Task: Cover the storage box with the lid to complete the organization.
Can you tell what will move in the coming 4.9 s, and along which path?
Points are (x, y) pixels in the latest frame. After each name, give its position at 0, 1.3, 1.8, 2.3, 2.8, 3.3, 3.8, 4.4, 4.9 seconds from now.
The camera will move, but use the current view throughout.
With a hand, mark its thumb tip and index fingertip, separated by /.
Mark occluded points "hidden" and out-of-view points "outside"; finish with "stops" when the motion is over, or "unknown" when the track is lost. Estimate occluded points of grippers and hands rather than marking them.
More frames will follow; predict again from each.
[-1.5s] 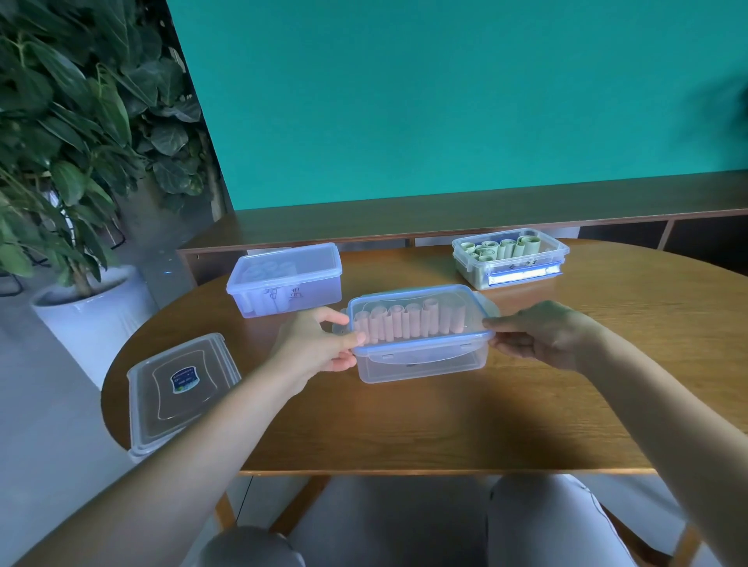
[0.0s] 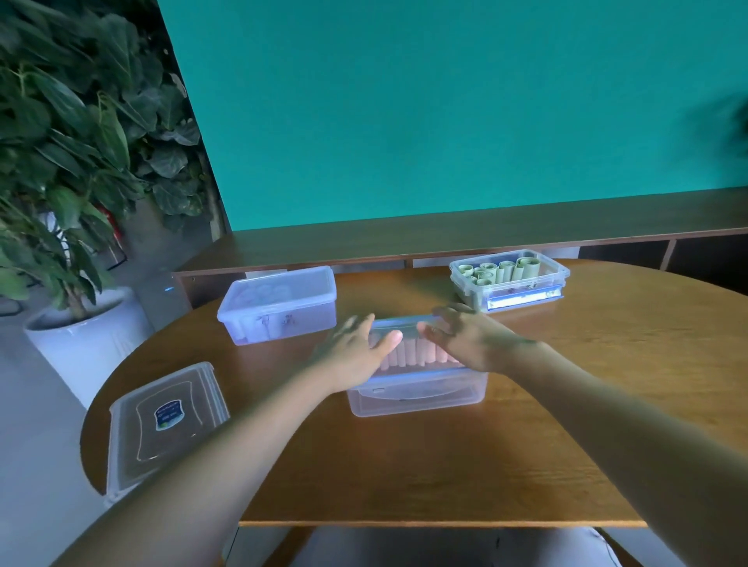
clear lid with light blue rim: (415, 344) (415, 348) (416, 347) (421, 318) (391, 293) (387, 282) stops
clear box of pink rolls: (417, 376) (417, 376) (417, 376) (425, 342) (394, 311) (392, 303) stops
blue-latched box of green rolls: (508, 282) (508, 282) (508, 282) (508, 282) (508, 282) (509, 278) (512, 294) (525, 367) (486, 388)
left hand: (400, 330)/(373, 313) (418, 393)/(401, 329) (416, 384)/(405, 328) (392, 323)/(380, 313) (401, 315)/(370, 296) (387, 304)/(366, 289) (420, 304)/(407, 287) (467, 350)/(465, 349) (420, 382)/(412, 411)
right hand: (420, 324)/(435, 311) (399, 320)/(415, 335) (395, 311)/(416, 327) (445, 301)/(456, 319) (427, 289)/(438, 293) (476, 287)/(484, 283) (496, 313)/(497, 305) (515, 424)/(513, 404) (508, 462)/(506, 418)

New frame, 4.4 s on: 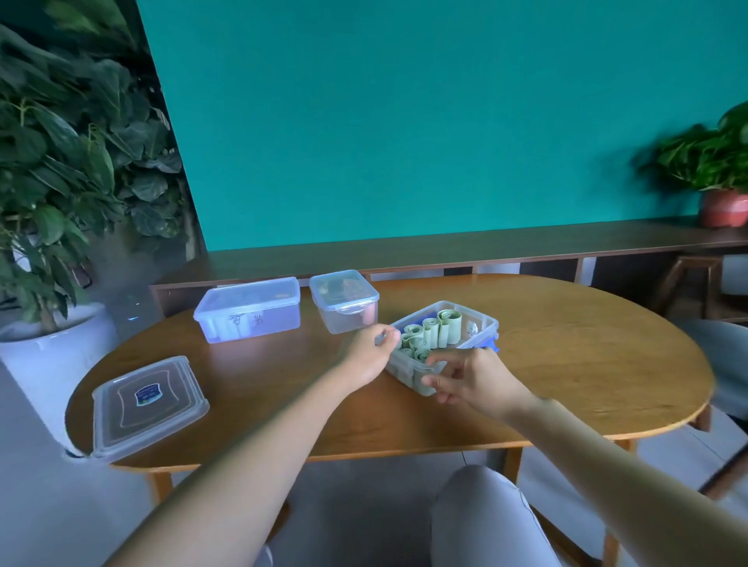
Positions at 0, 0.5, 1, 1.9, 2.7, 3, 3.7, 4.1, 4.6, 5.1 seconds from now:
blue-latched box of green rolls: (442, 344) (410, 359) (337, 369) (319, 373) (321, 377) (331, 383) (331, 383) (331, 383) (325, 378) (329, 365)
clear lid with blue label: (147, 403) (147, 403) (147, 403) (149, 407) (247, 330) (321, 345) (325, 351) (326, 351) (325, 350) (325, 340)
left hand: (396, 329)/(397, 332) (357, 351)/(353, 377) (317, 395)/(318, 381) (168, 436)/(167, 418) (246, 378)/(248, 361) (325, 376)/(332, 360) (318, 340)/(310, 327) (300, 340)/(281, 342) (293, 343)/(289, 354) (310, 352)/(289, 358)
right hand: (427, 380)/(427, 367) (417, 402)/(418, 373) (366, 403)/(371, 368) (314, 401)/(325, 376) (334, 363)/(339, 355) (390, 337)/(386, 343) (342, 341)/(350, 328) (346, 344)/(363, 346) (345, 343)/(357, 359) (368, 309)/(372, 326)

